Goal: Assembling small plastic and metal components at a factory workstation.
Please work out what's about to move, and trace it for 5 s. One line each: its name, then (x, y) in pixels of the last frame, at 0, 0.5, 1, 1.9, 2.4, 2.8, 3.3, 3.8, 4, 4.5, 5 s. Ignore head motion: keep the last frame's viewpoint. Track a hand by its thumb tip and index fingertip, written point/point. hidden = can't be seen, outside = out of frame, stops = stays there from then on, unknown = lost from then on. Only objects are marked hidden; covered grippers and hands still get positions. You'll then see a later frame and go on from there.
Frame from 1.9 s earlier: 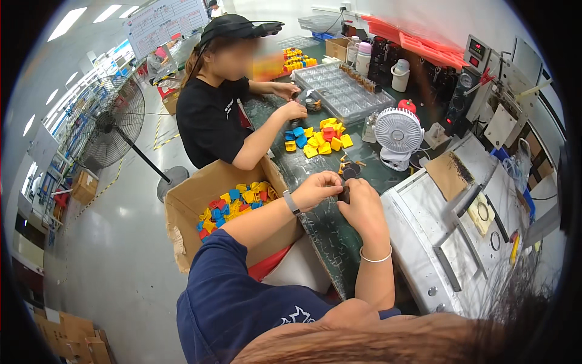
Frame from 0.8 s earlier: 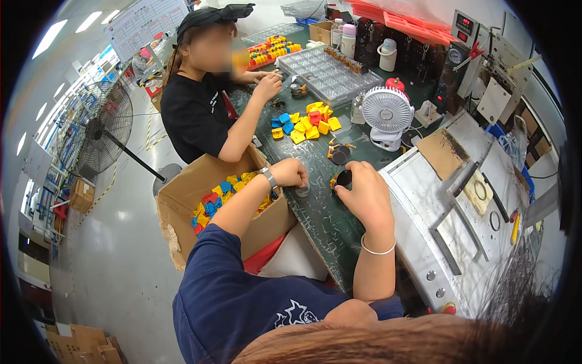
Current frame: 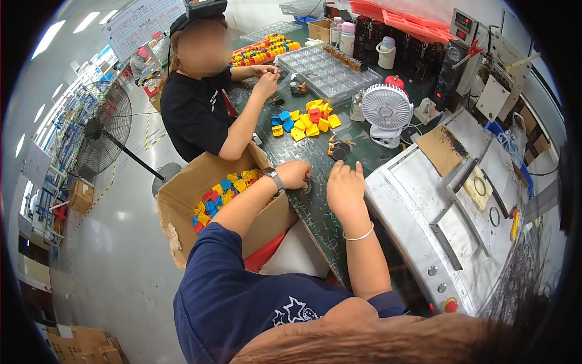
black round disc with flex cable: (338, 154) (338, 154) (338, 154) (338, 154) (338, 154) (338, 154) (332, 157) (324, 160) (313, 165) (327, 165) (328, 172)
left hand: (303, 187)/(304, 176) (305, 189)/(306, 176) (306, 190)/(306, 177) (307, 190)/(307, 177) (306, 187)/(304, 175) (324, 159)/(321, 154) (344, 159)/(344, 150) (326, 154)/(327, 157) (311, 156)/(317, 158) (321, 160)/(324, 161) (325, 167)/(325, 168)
right hand: (336, 177)/(341, 165) (334, 184)/(340, 174) (333, 184)/(342, 172) (334, 186)/(338, 177) (323, 191)/(331, 179) (324, 185)/(332, 177) (327, 187)/(338, 172) (318, 171)/(329, 144) (309, 177)/(315, 152) (322, 173)/(332, 159) (320, 181)/(330, 169)

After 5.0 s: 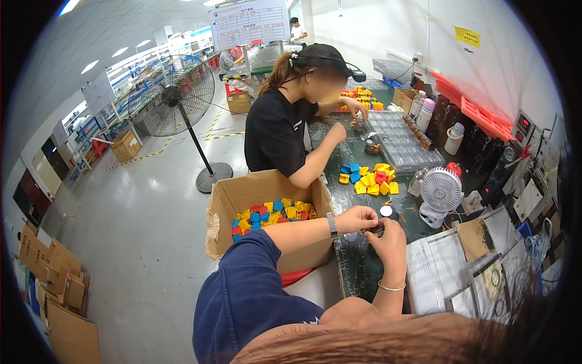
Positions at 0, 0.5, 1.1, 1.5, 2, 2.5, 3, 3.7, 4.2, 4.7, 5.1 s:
black round disc with flex cable: (377, 228) (396, 223) (397, 223) (396, 225) (374, 224) (381, 230) hidden hidden hidden hidden hidden
clear protective film: hidden (370, 213) (347, 240) (347, 235) hidden hidden hidden hidden hidden hidden hidden
left hand: (375, 224)/(375, 224) (365, 209)/(363, 211) (349, 230)/(349, 231) (349, 232)/(348, 230) (360, 223)/(359, 220) (375, 227)/(375, 231) (372, 209)/(373, 209) (371, 211)/(372, 212) (376, 213)/(381, 203) (383, 225)/(386, 218) (381, 223)/(385, 217)
right hand: (369, 234)/(381, 227) (389, 231)/(400, 220) (389, 230)/(402, 217) (388, 231)/(401, 218) (367, 231)/(377, 224) (376, 236)/(384, 227) (385, 237)/(386, 237) (384, 238)/(384, 239) (376, 233)/(376, 233) (382, 226)/(391, 208) (379, 228)/(386, 215)

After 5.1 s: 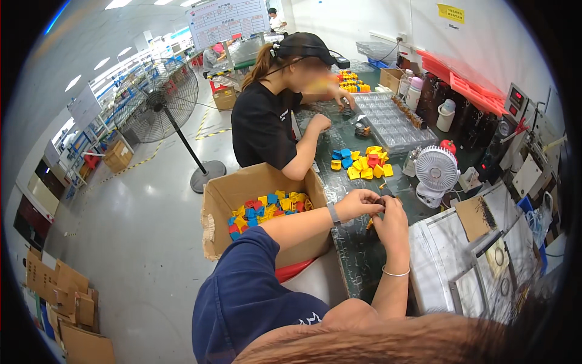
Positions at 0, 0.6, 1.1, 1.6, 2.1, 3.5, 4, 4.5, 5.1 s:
black round disc with flex cable: (379, 205) (379, 204) (379, 208) (383, 210) (393, 205) (391, 206) (389, 208) (385, 212) (382, 212)
left hand: (378, 209)/(381, 202) (378, 198)/(379, 199) (378, 202)/(378, 202) (376, 205)/(374, 203) (350, 215)/(350, 214) (349, 203)/(347, 193) (351, 187)/(357, 181) (384, 193)/(387, 187) (378, 207)/(377, 206)
right hand: (376, 215)/(382, 201) (375, 215)/(385, 201) (374, 218)/(382, 205) (380, 219)/(388, 207) (384, 211)/(399, 200) (383, 212)/(399, 202) (384, 214)/(399, 202) (379, 220)/(391, 205) (383, 216)/(391, 207)

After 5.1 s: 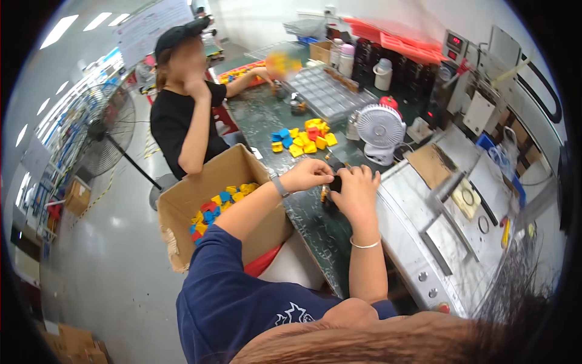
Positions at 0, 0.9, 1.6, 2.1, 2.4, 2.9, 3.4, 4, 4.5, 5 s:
black round disc with flex cable: (335, 184) hidden hidden hidden hidden hidden hidden hidden (333, 201) (333, 201)
black round disc with flex cable: (338, 166) (338, 166) (338, 166) (344, 169) (343, 169) (324, 168) (328, 175) (330, 178) (342, 182) (343, 182)
left hand: (330, 180)/(329, 179) (331, 176)/(332, 172) (329, 173)/(330, 172) (340, 178)/(339, 167) (339, 172)/(338, 164) (315, 164)/(318, 162) (324, 172)/(332, 164) (325, 175)/(327, 170) (321, 174)/(321, 173) (299, 193)/(302, 194)
right hand: (337, 188)/(343, 177) (343, 198)/(343, 197) (338, 197)/(342, 195) (332, 195)/(334, 197) (331, 194)/(333, 194) (319, 178)/(333, 161) (325, 183)/(331, 166) (323, 187)/(331, 171) (336, 186)/(345, 170) (334, 186)/(344, 168)

